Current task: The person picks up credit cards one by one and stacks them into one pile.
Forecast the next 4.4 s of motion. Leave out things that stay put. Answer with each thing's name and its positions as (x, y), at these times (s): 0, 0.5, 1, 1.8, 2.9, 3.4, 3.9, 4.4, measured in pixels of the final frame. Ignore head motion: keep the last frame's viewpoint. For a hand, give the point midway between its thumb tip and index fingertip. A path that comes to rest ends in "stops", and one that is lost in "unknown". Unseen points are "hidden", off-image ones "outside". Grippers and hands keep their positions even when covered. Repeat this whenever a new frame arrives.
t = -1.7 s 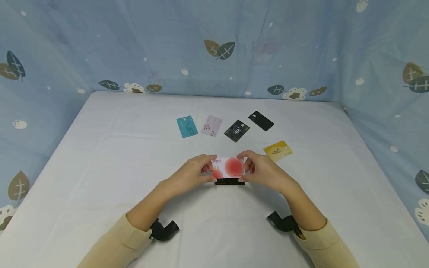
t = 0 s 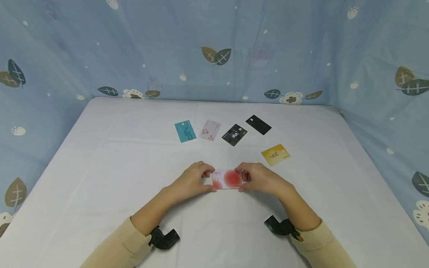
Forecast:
left hand: (212, 182) (213, 182) (213, 181) (219, 172) (231, 164) (240, 162) (248, 160) (259, 160)
right hand: (236, 183) (237, 183) (238, 181) (248, 169) (270, 155) (279, 151) (286, 150) (289, 149)

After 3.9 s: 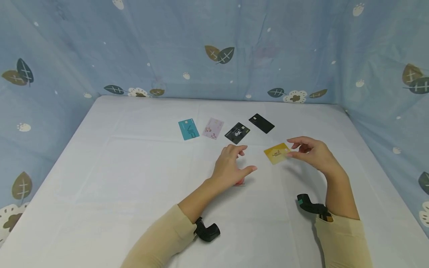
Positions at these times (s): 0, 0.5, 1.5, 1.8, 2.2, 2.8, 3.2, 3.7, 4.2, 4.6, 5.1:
left hand: (250, 158) (261, 158) (271, 158) (270, 159) (268, 161) (267, 162) (268, 161) (270, 161) (266, 159) (266, 162) (261, 160)
right hand: (289, 148) (292, 148) (288, 151) (287, 152) (285, 153) (286, 153) (282, 153) (279, 158) (277, 161) stops

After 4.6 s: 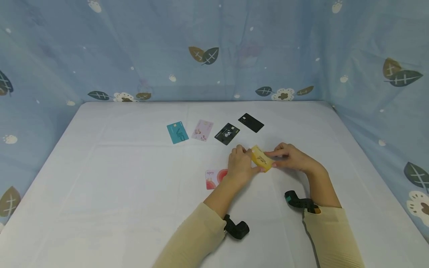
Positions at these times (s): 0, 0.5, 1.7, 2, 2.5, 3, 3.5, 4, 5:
yellow card: (262, 159) (261, 158) (261, 159) (262, 158) (261, 156) (261, 153) (258, 152) (250, 155) (234, 162)
left hand: (256, 161) (252, 160) (254, 158) (255, 157) (254, 156) (254, 155) (250, 155) (242, 156) (223, 166)
right hand: (269, 161) (269, 161) (270, 162) (271, 163) (272, 159) (269, 156) (266, 155) (259, 158) (243, 165)

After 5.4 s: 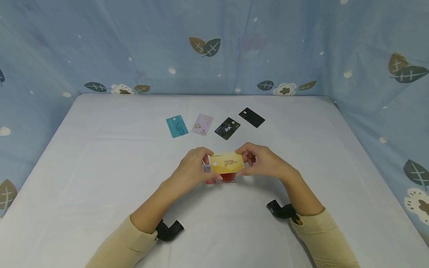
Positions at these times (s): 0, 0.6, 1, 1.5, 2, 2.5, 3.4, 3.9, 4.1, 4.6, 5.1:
yellow card: (227, 163) (223, 169) (219, 173) stops
left hand: (216, 168) (211, 173) (208, 177) (207, 178) (208, 177) (208, 177) (206, 161) (211, 149) (213, 143) (220, 135) (222, 132)
right hand: (236, 165) (231, 170) (227, 176) (227, 177) (230, 176) (230, 176) (234, 160) (234, 149) (234, 144) (236, 132) (234, 127)

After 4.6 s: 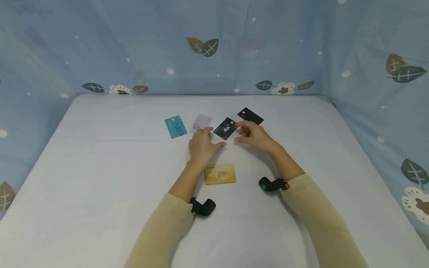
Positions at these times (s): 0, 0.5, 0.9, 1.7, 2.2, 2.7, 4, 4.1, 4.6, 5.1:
black VIP card: (226, 128) (226, 128) (227, 128) (226, 133) (227, 137) (228, 138) (226, 145) (225, 146) (222, 152) (220, 158)
left hand: (219, 135) (221, 133) (221, 132) (218, 137) (217, 140) (218, 139) (215, 147) (215, 148) (212, 155) (209, 161)
right hand: (235, 132) (233, 127) (234, 127) (234, 131) (233, 135) (236, 136) (234, 146) (234, 146) (232, 153) (230, 160)

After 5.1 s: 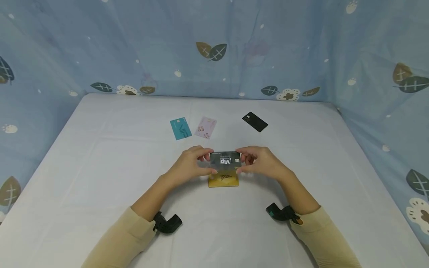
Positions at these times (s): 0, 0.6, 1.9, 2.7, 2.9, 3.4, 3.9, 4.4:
black VIP card: (225, 161) (225, 170) (222, 175) stops
left hand: (214, 164) (213, 175) (211, 180) stops
right hand: (235, 163) (236, 174) (231, 178) stops

